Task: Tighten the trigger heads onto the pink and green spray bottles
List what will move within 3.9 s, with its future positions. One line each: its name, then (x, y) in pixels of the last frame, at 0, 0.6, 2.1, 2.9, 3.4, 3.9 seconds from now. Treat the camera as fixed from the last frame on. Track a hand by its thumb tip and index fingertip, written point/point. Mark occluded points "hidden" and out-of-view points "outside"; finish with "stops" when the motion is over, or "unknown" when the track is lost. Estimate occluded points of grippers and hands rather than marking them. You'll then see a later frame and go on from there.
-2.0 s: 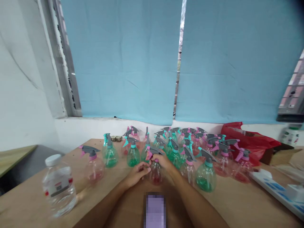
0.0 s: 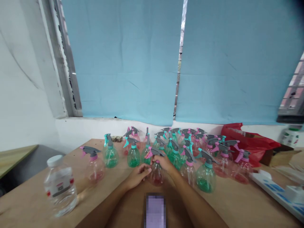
pink spray bottle with grey trigger head: (156, 170) (156, 170) (129, 161) (125, 160) (123, 158) (122, 156)
left hand: (150, 169)/(152, 169) (150, 168)/(152, 170) (132, 164)/(126, 150) (129, 163)/(125, 151) unknown
right hand: (154, 158)/(150, 159) (152, 156)/(150, 156) (150, 163)/(147, 169) stops

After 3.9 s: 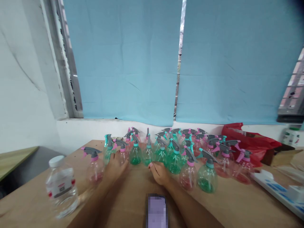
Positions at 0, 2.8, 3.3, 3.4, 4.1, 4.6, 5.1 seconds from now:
green spray bottle with grey trigger head: (136, 153) (159, 169) (159, 170) (159, 173) (161, 174) stops
right hand: (151, 164)/(148, 171) (157, 153)/(157, 148) (157, 160)/(152, 153) (157, 162)/(150, 156) (158, 161)/(152, 160) (156, 161)/(152, 159) (159, 163)/(154, 163)

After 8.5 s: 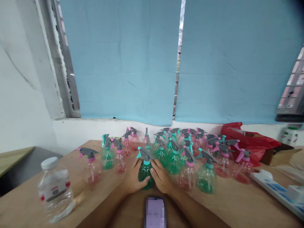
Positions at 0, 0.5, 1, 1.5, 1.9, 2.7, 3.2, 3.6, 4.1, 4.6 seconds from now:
green spray bottle with grey trigger head: (146, 172) (141, 168) (136, 160) stops
green spray bottle with grey trigger head: (161, 155) (161, 155) (161, 155) (161, 155) (161, 155) (160, 157) (160, 168) (159, 170) (161, 176) (159, 176)
left hand: (149, 177)/(145, 160) (145, 170)/(140, 154) (139, 161)/(133, 150) (136, 162)/(135, 155) (147, 174)/(150, 168) (150, 181)/(153, 181) (150, 182)/(152, 182) stops
right hand: (152, 169)/(148, 160) (149, 174)/(146, 163) (150, 174)/(145, 167) (150, 173)/(145, 168) (154, 166)/(149, 161) (162, 148)/(162, 145) (159, 151)/(160, 148) (154, 156)/(154, 149) (155, 162)/(150, 155) (155, 164)/(149, 161)

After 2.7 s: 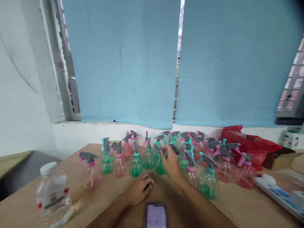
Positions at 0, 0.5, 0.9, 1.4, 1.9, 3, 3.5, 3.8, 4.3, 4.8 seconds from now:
green spray bottle with grey trigger head: (161, 161) (161, 173) (160, 174) (162, 181) (160, 181) stops
right hand: (163, 152)/(162, 149) (159, 155)/(160, 152) (154, 160)/(155, 153) (156, 166)/(151, 160) (156, 168)/(150, 166) (155, 168)/(148, 165) (156, 169)/(152, 169) (155, 168)/(148, 166) (155, 168)/(151, 168) (154, 168)/(148, 164)

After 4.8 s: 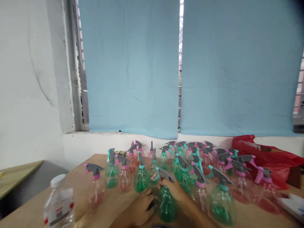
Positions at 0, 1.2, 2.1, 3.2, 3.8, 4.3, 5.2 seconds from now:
green spray bottle with grey trigger head: (167, 200) (165, 193) (167, 181) (169, 176) (168, 171) stops
green spray bottle with grey trigger head: (154, 170) (154, 170) (154, 170) (154, 170) (154, 170) (153, 168) (158, 182)
left hand: (157, 207)/(160, 206) (157, 211)/(158, 187) (158, 203)/(160, 186) (155, 196)/(156, 185) (155, 198)/(157, 188) (155, 200)/(158, 186) (153, 199)/(153, 201)
right hand: (161, 182)/(154, 177) (163, 174)/(162, 169) (165, 174)/(169, 166) (167, 174)/(164, 170) (164, 177)/(164, 172) (148, 169)/(147, 159) (158, 169)/(157, 166)

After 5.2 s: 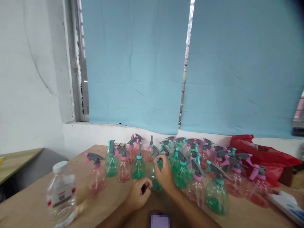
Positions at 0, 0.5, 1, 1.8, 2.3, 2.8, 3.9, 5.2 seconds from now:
green spray bottle with grey trigger head: (157, 174) (159, 184) (161, 184) (163, 188) (164, 189) (163, 188) (163, 188) (158, 175)
left hand: (150, 189)/(151, 191) (153, 183)/(146, 193) (151, 184)/(148, 194) (152, 190)/(151, 197) (153, 191)/(151, 197) (152, 191)/(151, 196) (152, 191)/(152, 197) (157, 187)/(153, 170)
right hand: (157, 162)/(156, 159) (160, 164)/(158, 160) (156, 169)/(152, 164) (159, 173)/(155, 169) (160, 174)/(156, 172) (158, 172)/(155, 170) (158, 172)/(154, 170) (166, 185)/(165, 170)

